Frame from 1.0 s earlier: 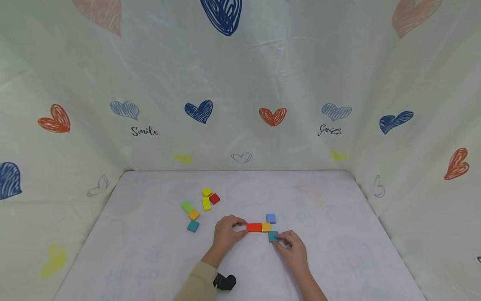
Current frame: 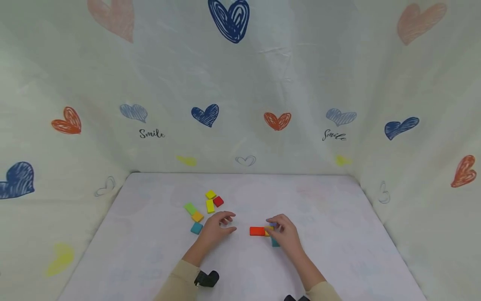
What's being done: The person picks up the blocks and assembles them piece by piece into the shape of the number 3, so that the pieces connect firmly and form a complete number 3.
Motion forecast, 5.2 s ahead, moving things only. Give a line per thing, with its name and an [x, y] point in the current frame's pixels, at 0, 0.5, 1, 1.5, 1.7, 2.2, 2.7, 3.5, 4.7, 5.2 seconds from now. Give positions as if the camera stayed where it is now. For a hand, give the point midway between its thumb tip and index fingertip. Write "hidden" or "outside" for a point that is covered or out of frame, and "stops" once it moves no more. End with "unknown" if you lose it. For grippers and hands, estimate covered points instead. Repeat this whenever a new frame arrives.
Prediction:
orange square block: [198, 217] [198, 217] [198, 217] [198, 217] [198, 217] [198, 217] [197, 217] [199, 217] [237, 232] [258, 242]
left hand: [233, 225] [211, 218] [197, 219] [187, 220] [184, 222] [182, 226] [182, 225] [184, 225] [223, 233] [240, 239]
right hand: [264, 228] [237, 217] [217, 212] [200, 224] [196, 229] [196, 223] [193, 219] [196, 220] [234, 235] [255, 246]

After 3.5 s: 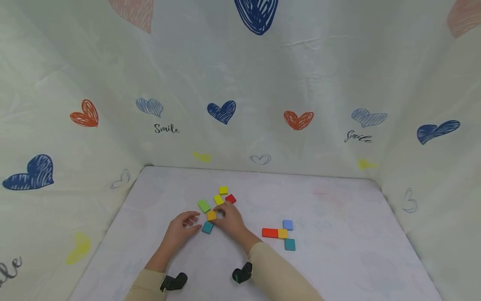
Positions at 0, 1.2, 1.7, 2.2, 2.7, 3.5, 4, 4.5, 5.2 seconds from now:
orange square block: [211, 215] [251, 234] [272, 246] [286, 253] [290, 257] stops
left hand: [196, 222] [235, 234] [253, 241] [266, 247] [266, 242] [261, 236] stops
right hand: [208, 218] [247, 237] [269, 249] [283, 256] [288, 261] stops

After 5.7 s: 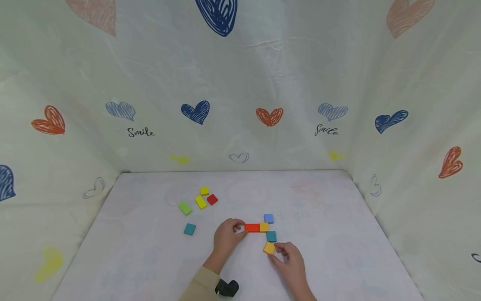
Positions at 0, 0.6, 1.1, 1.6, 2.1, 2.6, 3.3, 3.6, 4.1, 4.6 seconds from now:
yellow rectangular block: [201, 201] [201, 201] [201, 201] [201, 201] [201, 202] [201, 205] [205, 207] [213, 210] [228, 222] [239, 234]
left hand: [243, 232] [239, 225] [216, 213] [203, 207] [199, 207] [198, 209] [198, 211] [206, 214] [222, 227] [234, 239]
right hand: [269, 253] [268, 245] [248, 231] [231, 229] [224, 228] [222, 229] [226, 230] [233, 231] [251, 237] [266, 241]

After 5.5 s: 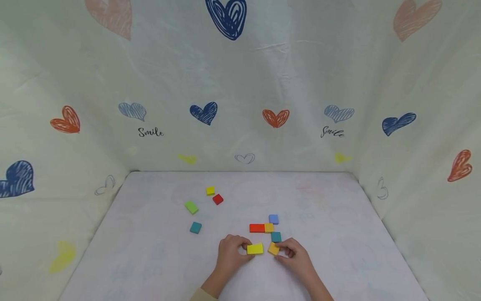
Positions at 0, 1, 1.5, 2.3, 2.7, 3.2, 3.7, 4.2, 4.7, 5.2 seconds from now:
left hand: [251, 254] [247, 254] [249, 254] [252, 256] [252, 258] [252, 258] [251, 257] [252, 257] [251, 256] [230, 238]

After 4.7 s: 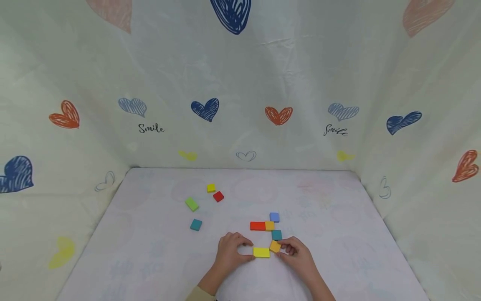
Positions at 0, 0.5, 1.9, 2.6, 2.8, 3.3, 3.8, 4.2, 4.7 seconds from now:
teal square block: [196, 225] [196, 225] [195, 224] [210, 230] [217, 232] [235, 243] [244, 249] stops
left hand: [252, 255] [231, 236] [195, 229] [210, 234] [217, 237] [236, 247] [246, 255] [246, 259] [241, 257]
right hand: [275, 251] [271, 236] [229, 241] [241, 243] [248, 244] [258, 249] [265, 254] [268, 255] [269, 256]

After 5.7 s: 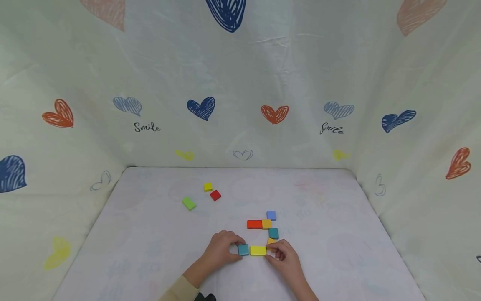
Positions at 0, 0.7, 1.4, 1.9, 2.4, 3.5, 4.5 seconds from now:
left hand: [242, 256] [244, 256] [244, 255] [230, 236] [209, 216] [194, 212] [199, 212]
right hand: [264, 254] [264, 254] [264, 254] [259, 233] [238, 213] [210, 199] [210, 199]

